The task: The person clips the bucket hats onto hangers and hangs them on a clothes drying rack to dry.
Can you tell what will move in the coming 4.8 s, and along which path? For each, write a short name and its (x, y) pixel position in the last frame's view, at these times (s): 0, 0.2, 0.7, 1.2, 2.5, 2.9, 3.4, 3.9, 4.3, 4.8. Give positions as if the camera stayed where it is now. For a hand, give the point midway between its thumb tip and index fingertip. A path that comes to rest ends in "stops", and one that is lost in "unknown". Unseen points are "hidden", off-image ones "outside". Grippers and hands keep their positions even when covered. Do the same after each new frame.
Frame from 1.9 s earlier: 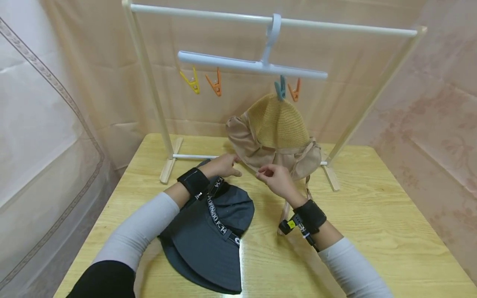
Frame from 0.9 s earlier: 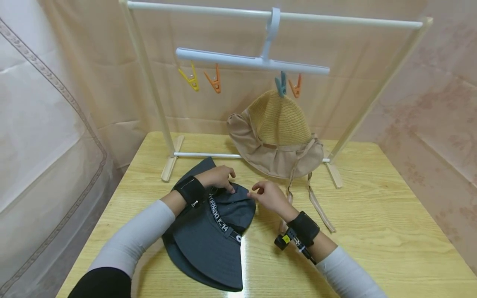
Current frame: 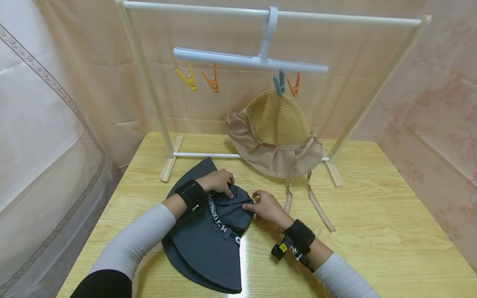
right hand: (248, 201) (248, 203) (249, 211) (252, 209) (248, 209) stops

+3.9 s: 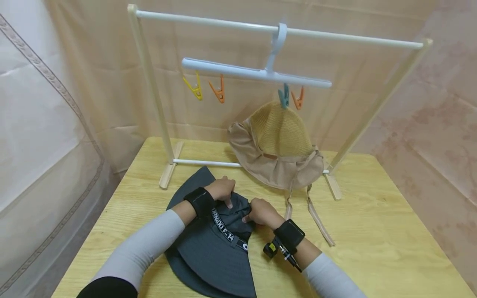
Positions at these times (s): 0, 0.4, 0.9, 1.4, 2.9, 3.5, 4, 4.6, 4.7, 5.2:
dark gray bucket hat with lettered band: (214, 236) (214, 235) (213, 235) (213, 234) (229, 221) (231, 212) (231, 210) (232, 206) (233, 205) (234, 198)
left hand: (232, 200) (233, 201) (233, 200) (233, 194) (242, 175) (237, 163) (236, 160) (237, 157) (236, 156) (233, 148)
right hand: (247, 219) (247, 219) (247, 219) (248, 219) (254, 189) (260, 186) (251, 175) (250, 170) (249, 169) (246, 163)

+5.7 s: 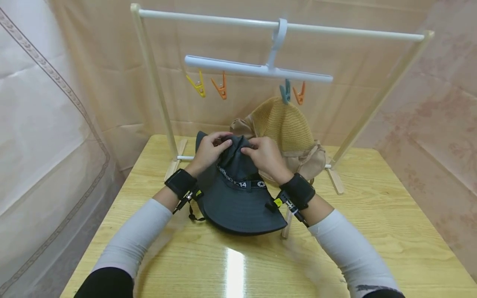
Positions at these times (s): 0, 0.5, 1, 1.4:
dark gray bucket hat with lettered band: (236, 186) (234, 181) (236, 174) (237, 167)
left hand: (232, 138) (230, 134) (229, 125) (225, 117)
right hand: (242, 149) (243, 146) (239, 136) (240, 131)

